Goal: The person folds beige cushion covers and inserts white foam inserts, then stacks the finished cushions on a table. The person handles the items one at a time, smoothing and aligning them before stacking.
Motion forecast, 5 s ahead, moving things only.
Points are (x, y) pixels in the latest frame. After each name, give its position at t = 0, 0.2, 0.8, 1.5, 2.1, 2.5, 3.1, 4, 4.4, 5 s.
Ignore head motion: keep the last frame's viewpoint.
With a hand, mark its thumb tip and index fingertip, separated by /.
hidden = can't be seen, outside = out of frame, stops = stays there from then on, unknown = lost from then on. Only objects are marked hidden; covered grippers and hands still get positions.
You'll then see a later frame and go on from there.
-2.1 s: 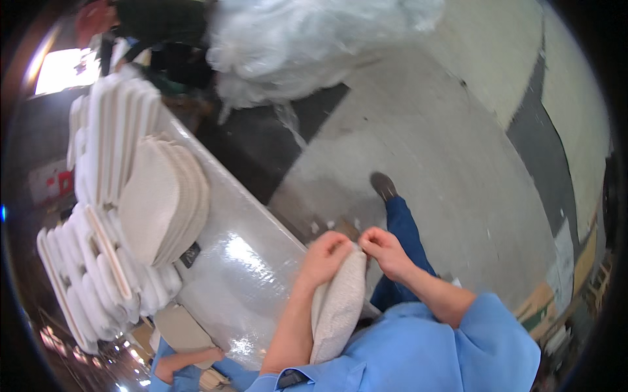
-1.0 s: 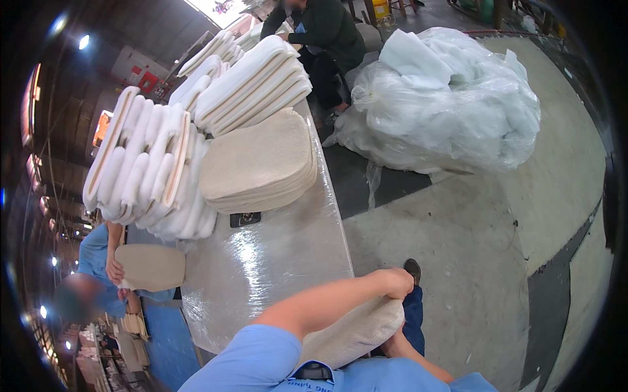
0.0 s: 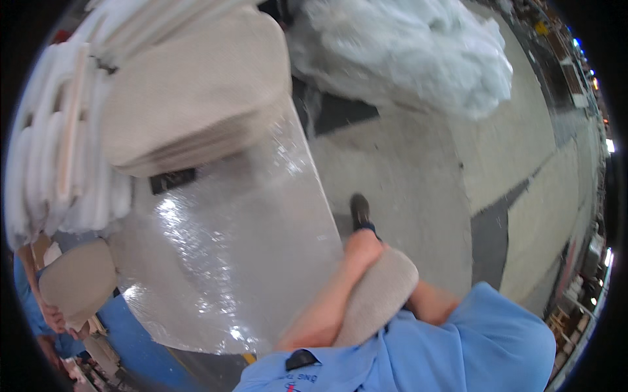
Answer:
beige cushion with foam insert: (379, 296) (366, 302) (368, 300) (340, 314) (342, 315) (335, 318) (323, 313) (341, 263) (325, 265) (344, 275)
left hand: (382, 246)/(371, 243) (373, 242)/(365, 246) (373, 243)/(363, 245) (305, 295)/(304, 297) (304, 308)/(293, 303) (282, 325)/(280, 328) (291, 356)/(295, 353) (336, 266)/(308, 248) (310, 266)/(297, 262) (317, 256)/(312, 262)
right hand: (368, 237)/(362, 243) (363, 236)/(357, 241) (368, 242)/(358, 247) (344, 257)/(348, 254) (331, 267)/(339, 256) (326, 272)/(333, 261) (310, 295)/(308, 272) (347, 268)/(320, 257) (344, 265)/(332, 262) (365, 241)/(348, 238)

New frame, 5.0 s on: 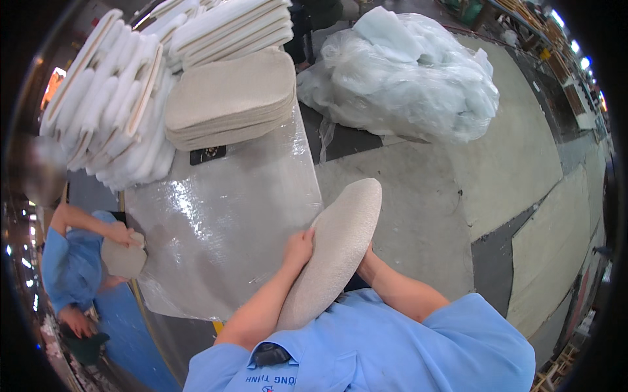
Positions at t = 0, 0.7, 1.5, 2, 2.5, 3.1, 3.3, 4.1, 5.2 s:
beige cushion with foam insert: (334, 253) (334, 263) (334, 276) (318, 285) (320, 281) (316, 285) (315, 288) (312, 281) (322, 279)
left hand: (312, 227)/(308, 238) (306, 245)/(296, 244) (286, 275)/(285, 281) (278, 289)/(279, 293) (271, 285)/(275, 293) (270, 294)/(271, 301) (268, 296)/(268, 301) (288, 327)/(290, 336) (295, 277)/(284, 278)
right hand: (354, 224)/(341, 223) (337, 246)/(331, 247) (308, 240)/(308, 234) (292, 261)/(292, 254) (284, 259)/(287, 253) (283, 259)/(287, 253) (280, 259)/(280, 251) (319, 246)/(332, 208) (302, 258)/(292, 254)

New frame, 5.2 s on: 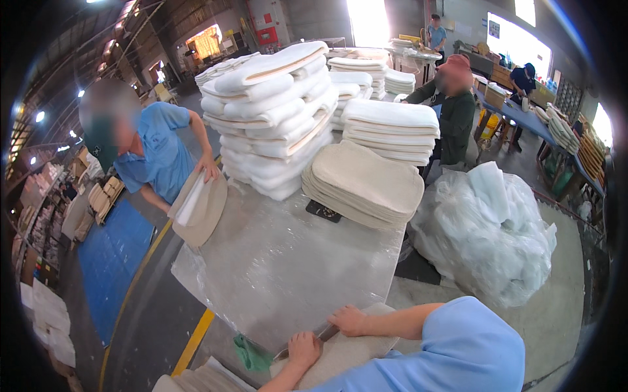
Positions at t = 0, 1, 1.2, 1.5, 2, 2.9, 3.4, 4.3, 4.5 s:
left hand: (323, 340)/(313, 336) (316, 331)/(309, 333) (307, 344)/(301, 347) (302, 345)/(295, 349) (300, 349)/(293, 354) (283, 379)/(286, 380) (292, 365)/(289, 372) (321, 341)/(311, 331) (334, 333)/(324, 331)
right hand: (337, 330)/(332, 323) (327, 327)/(326, 325) (337, 324)/(337, 323) (338, 325)/(336, 322) (344, 322)/(343, 319) (375, 326)/(378, 319) (378, 331)/(384, 324) (349, 326)/(350, 317) (346, 320)/(350, 315)

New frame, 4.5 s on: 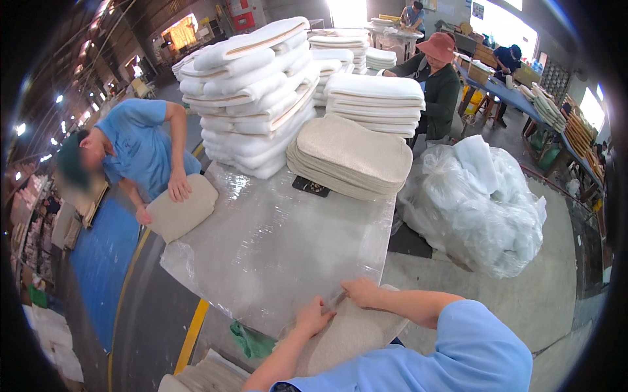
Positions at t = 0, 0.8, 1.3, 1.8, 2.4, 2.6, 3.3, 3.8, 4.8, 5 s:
beige cushion with foam insert: (351, 330) (345, 333) (341, 332) (337, 339) (344, 339) (345, 330) (351, 342) (343, 336) (336, 331) (341, 340)
left hand: (336, 311)/(325, 308) (320, 306)/(315, 311) (300, 318)/(295, 324) (304, 318)/(298, 316) (330, 333)/(325, 321) (295, 336)/(286, 322) (292, 349)/(289, 355) (276, 334)/(288, 341) (262, 347)/(275, 341) (270, 355)/(280, 349)
right hand: (347, 296)/(350, 291) (334, 298)/(337, 298) (347, 294)/(349, 292) (347, 293)/(347, 290) (344, 329)/(338, 316) (369, 294)/(371, 278) (375, 305)/(397, 300) (374, 281)/(381, 293) (397, 279)/(386, 289) (397, 292)/(389, 293)

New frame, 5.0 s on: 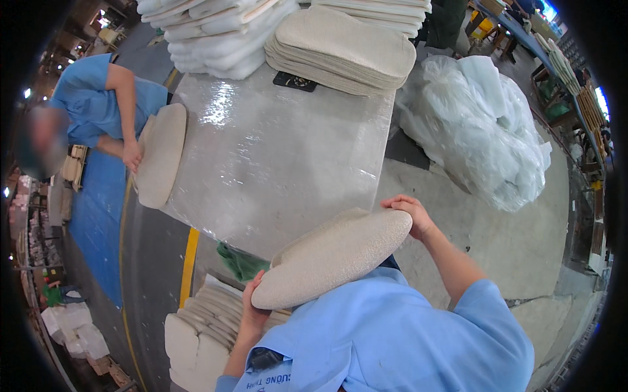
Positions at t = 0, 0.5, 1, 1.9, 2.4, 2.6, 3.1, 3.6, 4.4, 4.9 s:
beige cushion with foam insert: (332, 257) (336, 272) (339, 277) (323, 261) (340, 252) (344, 255) (352, 254) (346, 257) (342, 273) (336, 260)
left hand: (257, 279)/(267, 270) (279, 275)/(287, 281) (283, 274)/(285, 281) (327, 232)/(322, 218) (361, 211)/(350, 212) (361, 212)/(349, 214) (359, 216)/(348, 218) (329, 244)/(319, 227) (282, 283)/(289, 290) (273, 278)/(284, 276)
right hand: (392, 202)/(384, 203) (374, 229)/(377, 230) (368, 239)/(373, 235) (379, 217)/(365, 224) (380, 216)/(362, 221) (375, 220)/(358, 224) (379, 223)/(360, 228) (386, 215)/(368, 226) (373, 217)/(378, 227) (374, 206)/(375, 220)

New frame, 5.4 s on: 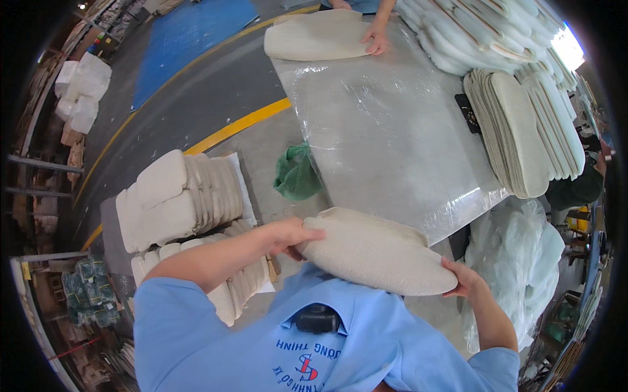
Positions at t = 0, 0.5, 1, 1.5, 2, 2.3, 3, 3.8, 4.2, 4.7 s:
beige cushion with foam insert: (378, 253) (363, 271) (368, 272) (410, 199) (414, 221) (423, 219) (446, 199) (448, 199) (460, 197) (465, 190)
left hand: (326, 229)/(318, 235) (314, 237)/(302, 249) (315, 227)/(310, 242) (329, 219)/(319, 170) (342, 259)/(360, 230) (387, 247)/(407, 203) (432, 226)/(424, 175) (467, 147)/(470, 128) (474, 142)/(485, 135) (478, 136)/(485, 135)
right hand: (442, 258)/(432, 271) (425, 268)/(425, 280) (423, 252)/(418, 270) (511, 204)/(485, 193) (503, 204)/(486, 184) (501, 199)/(489, 183) (490, 148)/(497, 147) (480, 145)/(477, 136) (487, 143)/(483, 146) (491, 144)/(486, 149)

